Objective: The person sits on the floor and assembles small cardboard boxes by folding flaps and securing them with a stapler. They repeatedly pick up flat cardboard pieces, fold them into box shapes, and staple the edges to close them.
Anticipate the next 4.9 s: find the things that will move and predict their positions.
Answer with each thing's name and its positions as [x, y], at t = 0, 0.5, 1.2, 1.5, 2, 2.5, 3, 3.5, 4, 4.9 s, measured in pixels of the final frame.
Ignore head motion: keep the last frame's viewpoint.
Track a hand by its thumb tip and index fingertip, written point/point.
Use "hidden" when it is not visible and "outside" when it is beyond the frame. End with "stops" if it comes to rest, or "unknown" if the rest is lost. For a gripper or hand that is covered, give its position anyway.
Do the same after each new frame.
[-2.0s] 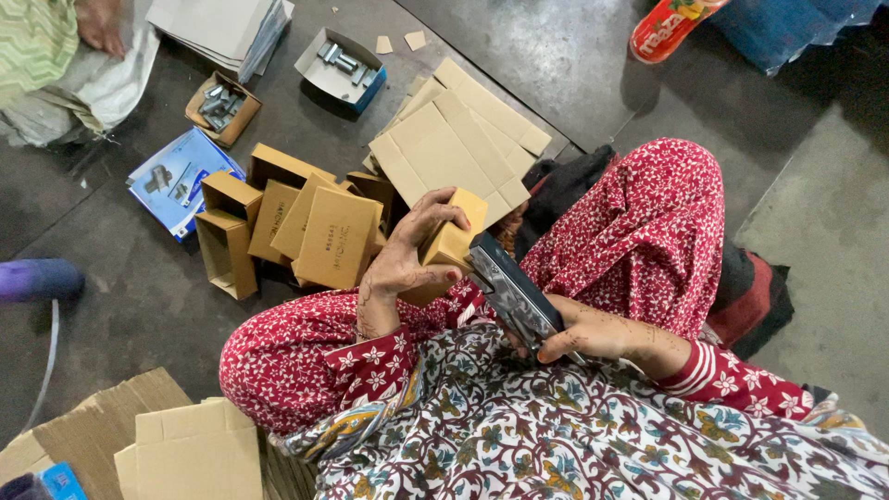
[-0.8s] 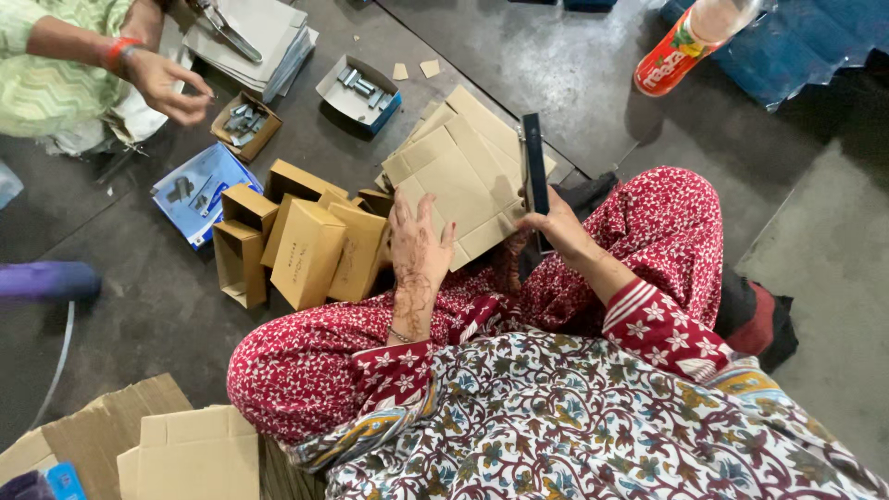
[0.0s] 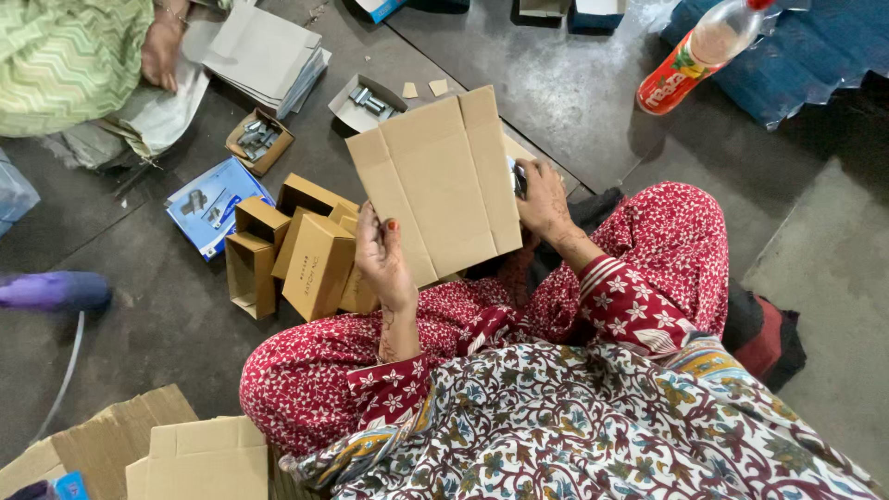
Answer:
metal plier stapler: [517, 178] [502, 164] [502, 164] [502, 164] [502, 164] [502, 164] [502, 164] [508, 170] [573, 268] [548, 310]
tan foldable cardboard box blank: [435, 185] [489, 221] [486, 232] [470, 271] [499, 303] [506, 306] [469, 283] [456, 282] [464, 273] [472, 290]
left hand: [392, 222]/[374, 199] [486, 253]/[420, 219] [495, 262]/[452, 218] [442, 251]/[426, 218] [434, 249]/[455, 236] [452, 256]/[463, 227] [428, 260]/[466, 222] [396, 257]/[432, 220] [444, 308]/[462, 257] [479, 334]/[489, 278]
right hand: [500, 192]/[519, 152] [514, 232]/[562, 171] [511, 254]/[541, 193] [516, 245]/[529, 193] [533, 238]/[516, 231] [493, 253]/[501, 238] [532, 203]/[535, 172] [509, 205]/[526, 162] [613, 337]/[542, 316] [556, 371]/[545, 366]

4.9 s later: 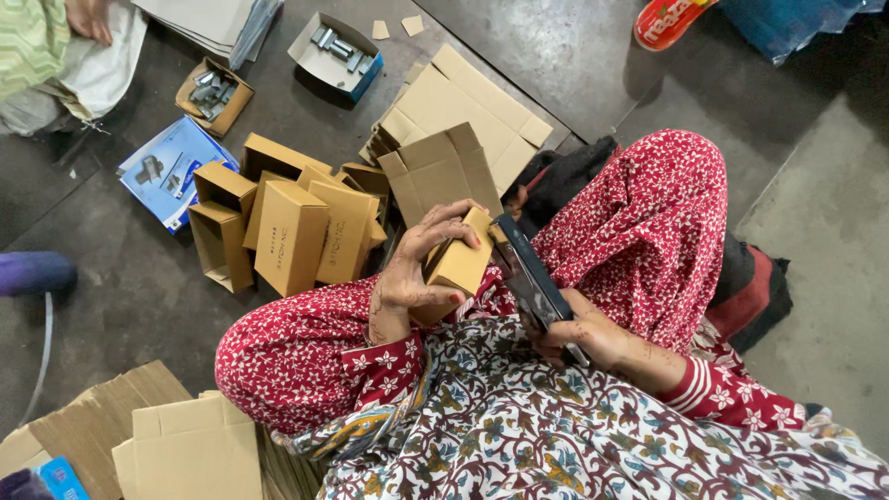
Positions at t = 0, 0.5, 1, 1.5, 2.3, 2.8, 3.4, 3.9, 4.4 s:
metal plier stapler: [535, 285] [526, 309] [514, 301] [497, 117] [499, 139] [499, 139] [499, 139] [499, 139] [507, 130]
tan foldable cardboard box blank: [454, 261] [464, 257] [457, 239] [472, 187] [501, 261] [493, 247] [488, 270] [477, 258] [441, 248]
left hand: [464, 306]/[473, 245] [469, 288]/[481, 238] [465, 284]/[467, 229] [443, 259]/[366, 171] [486, 249]/[490, 201] [454, 243]/[477, 217] [483, 248]/[478, 199] [441, 218]/[475, 185] [401, 224]/[426, 180]
right hand: [544, 336]/[533, 330] [554, 373]/[513, 338] [523, 355]/[506, 313] [514, 164]/[533, 116] [519, 223]/[508, 217] [541, 198]/[506, 192] [487, 232]/[501, 220] [495, 169]/[492, 160] [507, 161]/[524, 136]

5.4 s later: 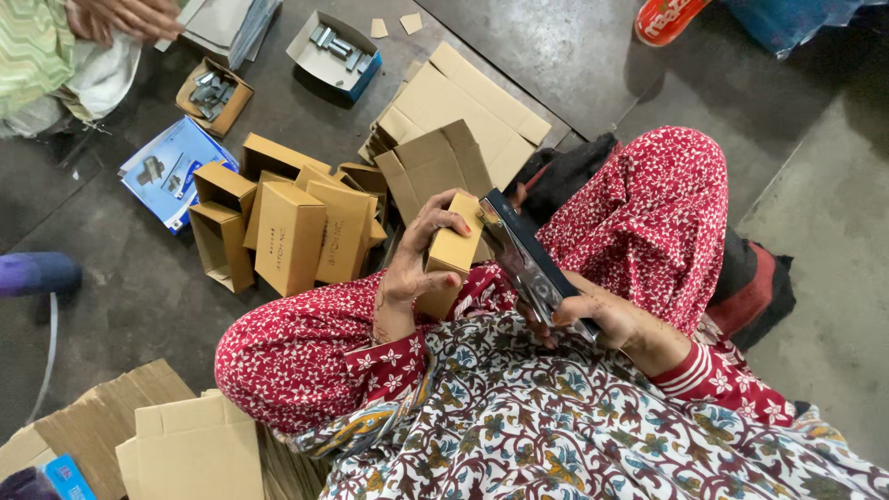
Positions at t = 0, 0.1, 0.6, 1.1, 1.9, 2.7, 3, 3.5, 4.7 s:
metal plier stapler: [533, 264] [531, 267] [524, 303] [524, 309] [521, 311] [510, 137] [489, 122] [486, 113] [486, 113]
tan foldable cardboard box blank: [451, 250] [452, 253] [460, 249] [471, 254] [469, 255] [315, 238] [306, 233] stops
tan foldable cardboard box blank: [435, 169] [435, 169] [435, 169] [435, 169] [435, 169] [435, 169] [435, 169] [445, 211] [502, 277]
left hand: [457, 284]/[464, 233] [464, 286]/[468, 237] [463, 282]/[473, 235] [477, 301]/[483, 244] [478, 298]/[483, 245] [373, 220]/[333, 172] [409, 208]/[395, 182] [419, 203]/[378, 165] [454, 231]/[436, 177]
right hand: [556, 315]/[523, 302] [543, 320]/[527, 318] [558, 366]/[509, 329] [553, 368]/[520, 344] [529, 364]/[522, 347] [509, 177]/[532, 123] [493, 150]/[510, 96] [502, 156]/[496, 131] [477, 211]/[492, 196]

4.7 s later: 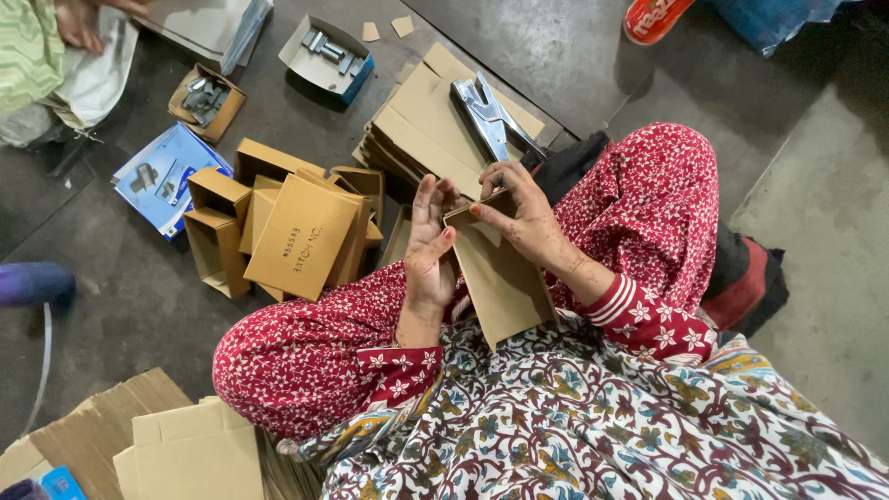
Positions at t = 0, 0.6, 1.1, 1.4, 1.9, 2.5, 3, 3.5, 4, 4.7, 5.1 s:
metal plier stapler: [490, 122] [484, 115] [513, 161] [540, 253] [528, 261] [521, 298] [512, 292] [471, 122] [480, 136] stops
tan foldable cardboard box blank: [500, 271] [461, 243] [422, 236] [438, 216] [449, 243] [452, 240] [454, 240] [450, 197] [518, 218] [494, 227] [487, 247]
left hand: [450, 231]/[431, 177] [392, 220]/[434, 190] [402, 261]/[417, 204] [438, 280]/[440, 220] [464, 294]/[462, 227] [468, 287]/[469, 227] [471, 285]/[472, 228] [401, 264]/[333, 182] [469, 240]/[458, 199] [464, 242]/[479, 194] [466, 246]/[469, 190]
right hand: [473, 211]/[487, 196] [481, 159]/[491, 127] [535, 176]/[508, 178] [587, 305]/[525, 297] [557, 314]/[519, 301] [554, 361]/[508, 325] [521, 351]/[512, 339] [484, 167]/[501, 121] [548, 189]/[541, 170] [547, 183]/[515, 170] [495, 233]/[503, 208]

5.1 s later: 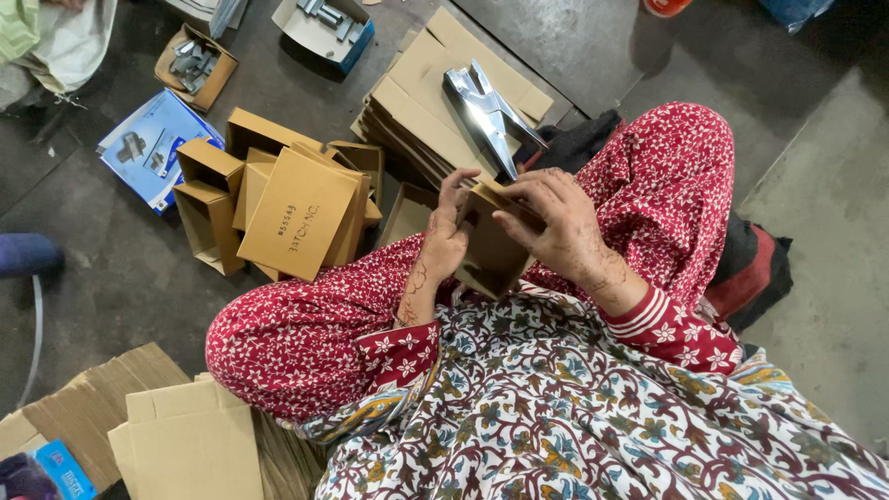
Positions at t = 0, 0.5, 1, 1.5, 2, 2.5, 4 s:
metal plier stapler: [488, 117] [488, 117] [480, 109] [545, 165] [545, 243] [537, 243] [560, 214]
tan foldable cardboard box blank: [497, 239] [497, 250] [446, 222] [436, 229] [449, 233] [453, 234] [467, 159]
left hand: [468, 228]/[473, 169] [446, 204]/[499, 185] [386, 189]/[429, 159] [397, 223]/[419, 178] [433, 244]/[444, 197] [453, 259]/[463, 202] [555, 236]/[548, 192]
right hand: [499, 217]/[508, 190] [498, 193]/[506, 183] [487, 152]/[507, 95] [578, 201]/[519, 187] [570, 293]/[521, 278] [562, 298]/[519, 274] [542, 240]/[592, 173]

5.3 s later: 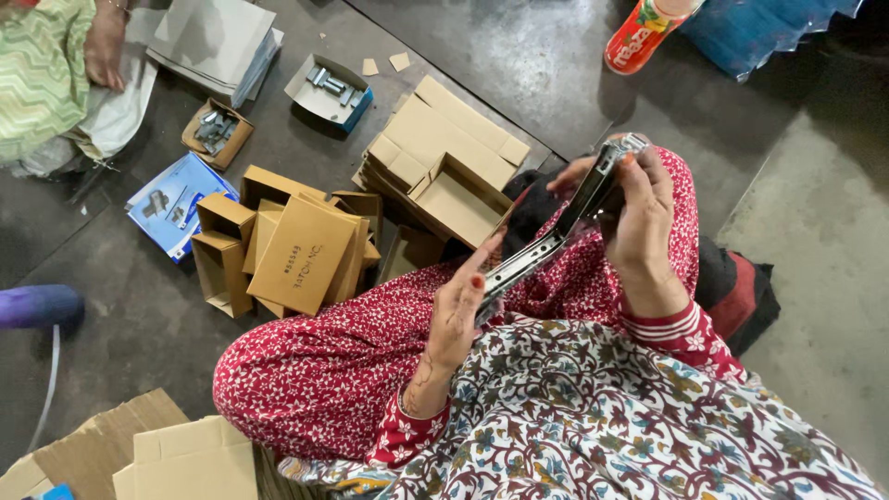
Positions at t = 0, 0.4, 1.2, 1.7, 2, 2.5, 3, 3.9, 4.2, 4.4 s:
metal plier stapler: [563, 229] [492, 276] [458, 263] [463, 251] [467, 255] [454, 258] [450, 280] stops
blue and white tray of staples: [328, 93] [328, 93] [328, 93] [320, 88] [327, 90] [354, 14] [551, 97] [545, 118] stops
left hand: [477, 275]/[493, 237] [494, 260]/[503, 228] [453, 233]/[491, 236] [462, 235]/[491, 225] [467, 235]/[493, 229] [454, 236]/[491, 240] [446, 243]/[485, 242] stops
right hand: [624, 154]/[598, 150] [520, 184]/[495, 175] [370, 87]/[358, 77] [339, 97]/[338, 101] [348, 114]/[342, 113] [351, 59]/[364, 59] [549, 127]/[552, 131] [542, 136]/[546, 133] [537, 134]/[541, 133] [533, 130]/[536, 132]

